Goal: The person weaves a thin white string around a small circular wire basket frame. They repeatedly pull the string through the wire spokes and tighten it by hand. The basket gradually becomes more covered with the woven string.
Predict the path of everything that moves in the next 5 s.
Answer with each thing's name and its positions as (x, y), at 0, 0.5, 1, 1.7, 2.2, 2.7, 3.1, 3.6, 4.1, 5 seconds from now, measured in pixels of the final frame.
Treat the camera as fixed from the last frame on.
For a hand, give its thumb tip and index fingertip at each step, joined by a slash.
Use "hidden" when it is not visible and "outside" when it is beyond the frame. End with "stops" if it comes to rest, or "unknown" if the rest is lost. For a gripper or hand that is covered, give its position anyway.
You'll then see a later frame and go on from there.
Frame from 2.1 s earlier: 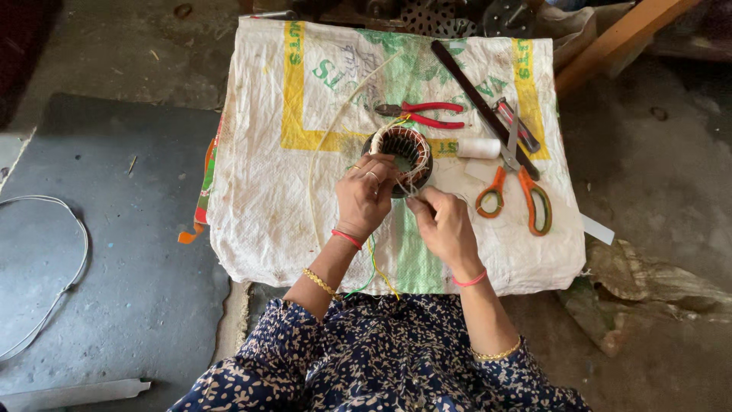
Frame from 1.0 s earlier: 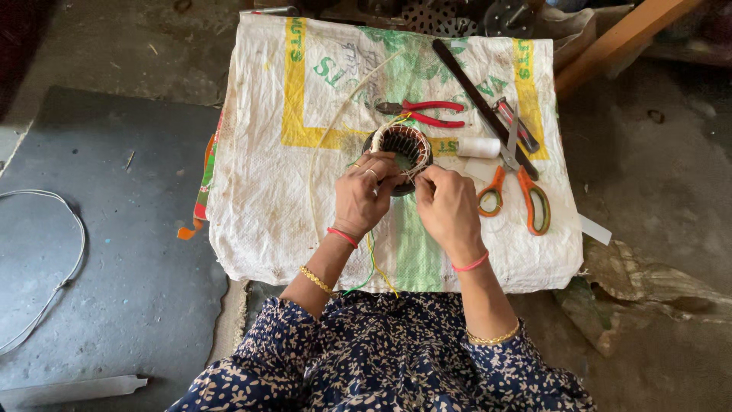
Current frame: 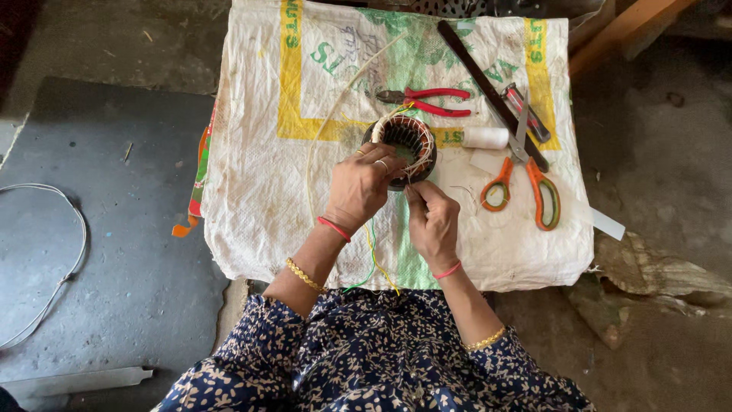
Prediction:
thin bent wire needle: (462, 190) (462, 190) (462, 190) (462, 190) (462, 190) (462, 190) (462, 190) (462, 190) (457, 186) (447, 188)
right hand: (411, 189)/(410, 191) (410, 187)/(406, 198) (412, 186)/(409, 204) (412, 184)/(413, 207) (423, 182)/(424, 199) (424, 174)/(428, 193) (396, 191)/(404, 193) (423, 320)/(437, 295) (464, 190)/(465, 187) (454, 185)/(450, 182)

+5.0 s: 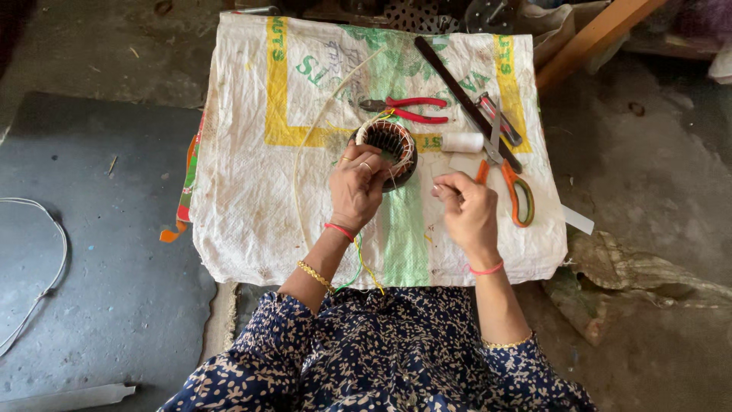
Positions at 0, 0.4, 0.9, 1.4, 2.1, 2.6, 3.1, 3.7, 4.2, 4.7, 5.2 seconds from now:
thin white string: (393, 180) (393, 180) (393, 180) (393, 180) (393, 180) (393, 180) (393, 180) (398, 170) (402, 161) (400, 160) hidden
thin bent wire needle: (436, 188) (407, 189) (399, 190) (403, 185) (403, 182) (402, 174) hidden hidden (408, 136) (405, 132) hidden
right hand: (442, 185)/(438, 182) (416, 189)/(410, 189) (408, 190)/(401, 192) (414, 184)/(408, 186) (412, 179)/(410, 178) (405, 176)/(414, 162) (405, 173)/(395, 155) (405, 178)/(391, 163) (407, 144)/(402, 125) (408, 139)/(404, 127) (395, 159)/(391, 156)

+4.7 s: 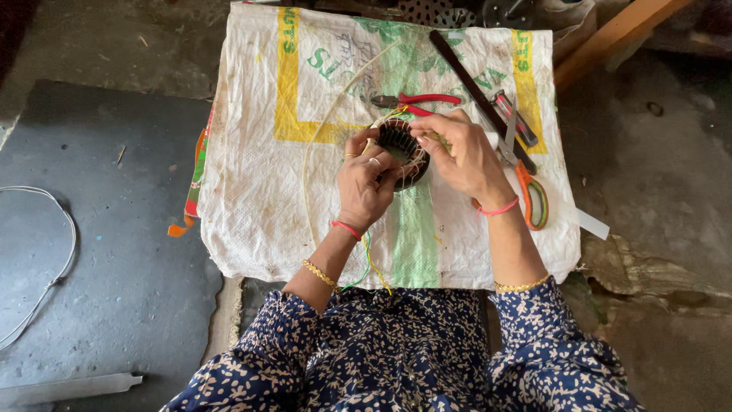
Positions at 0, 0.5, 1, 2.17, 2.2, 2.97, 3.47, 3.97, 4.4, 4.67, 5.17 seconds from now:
thin white string: (411, 161) hidden hidden (416, 179) (417, 178) (419, 192) (451, 188) (431, 178) (418, 171) (419, 169) (417, 159)
thin bent wire needle: (416, 133) hidden hidden (471, 184) stops
right hand: (419, 139)/(415, 127) (405, 159)/(400, 156) (401, 158)/(403, 158) (429, 195)/(432, 174) (427, 195)/(430, 174) (420, 213)/(428, 191) (480, 198)/(478, 189) unknown

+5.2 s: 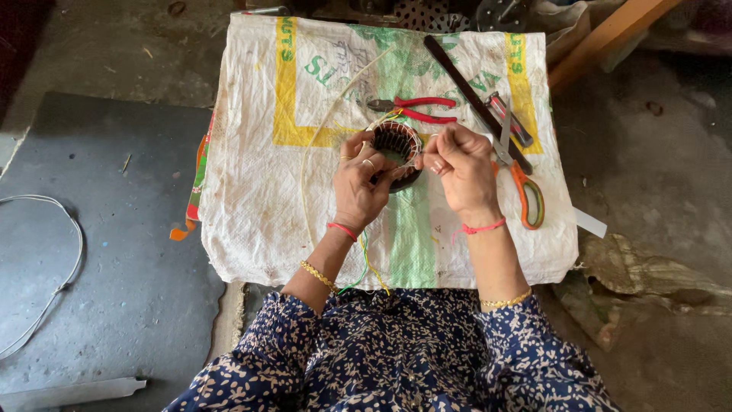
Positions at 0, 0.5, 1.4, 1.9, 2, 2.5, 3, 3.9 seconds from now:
thin white string: (414, 160) (404, 167) (393, 173) (401, 192) (401, 192) (413, 192) (419, 188) (401, 188)
left hand: (398, 171)/(392, 167) (414, 180)/(394, 170) (388, 179)/(389, 173) (385, 180)/(396, 168) (385, 181)/(396, 169) (395, 183)/(398, 169) (394, 182)/(393, 173) (393, 175)/(394, 169)
right hand: (444, 129)/(436, 149) (419, 129)/(415, 150) (405, 156)/(404, 174) (385, 222)/(388, 222) (387, 221)/(391, 221) (435, 185)/(428, 199) (457, 163)/(450, 180) (417, 199)/(408, 211)

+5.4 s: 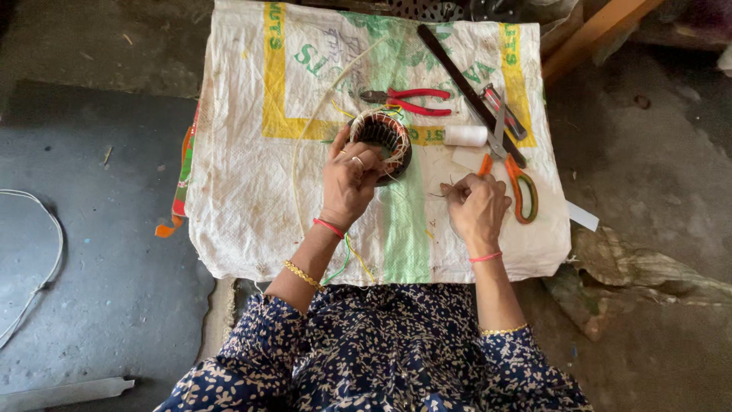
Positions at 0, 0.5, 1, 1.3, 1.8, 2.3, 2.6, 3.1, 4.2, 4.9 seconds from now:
thin white string: (390, 176) (390, 176) (390, 176) (390, 176) (390, 176) (390, 176) (390, 176) hidden (407, 148) (393, 173)
thin bent wire needle: (441, 195) (448, 174) (401, 182) (392, 182) (392, 178) (389, 173) hidden hidden hidden hidden
right hand: (447, 189)/(459, 192) (447, 177)/(454, 177) (407, 182)/(413, 183) (399, 184)/(403, 184) (401, 182)/(400, 177) (395, 175)/(404, 174) (396, 172)/(398, 140) (400, 173)/(388, 159) (472, 148)/(470, 101) (395, 209)/(413, 160)

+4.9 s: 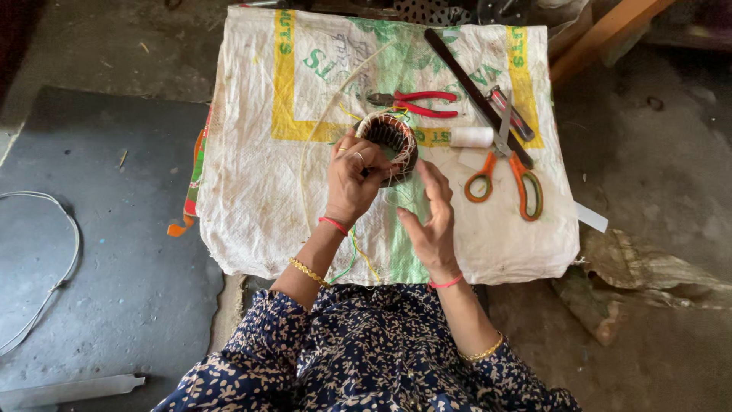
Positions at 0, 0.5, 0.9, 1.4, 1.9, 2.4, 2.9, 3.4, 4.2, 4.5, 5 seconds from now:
thin white string: (399, 175) (413, 191) (445, 185) (424, 185) (408, 185) (404, 166) (406, 179) (402, 172) stops
left hand: (392, 170)/(383, 169) (388, 170)/(383, 167) (388, 170)/(382, 169) (387, 170)/(381, 169) (388, 171)/(385, 169) (387, 171)/(385, 169) (389, 172)/(387, 169) (395, 171)/(393, 158) (400, 179)/(396, 164) stops
right hand: (401, 211)/(420, 162) (419, 226)/(419, 188) (477, 193)/(461, 190) unknown

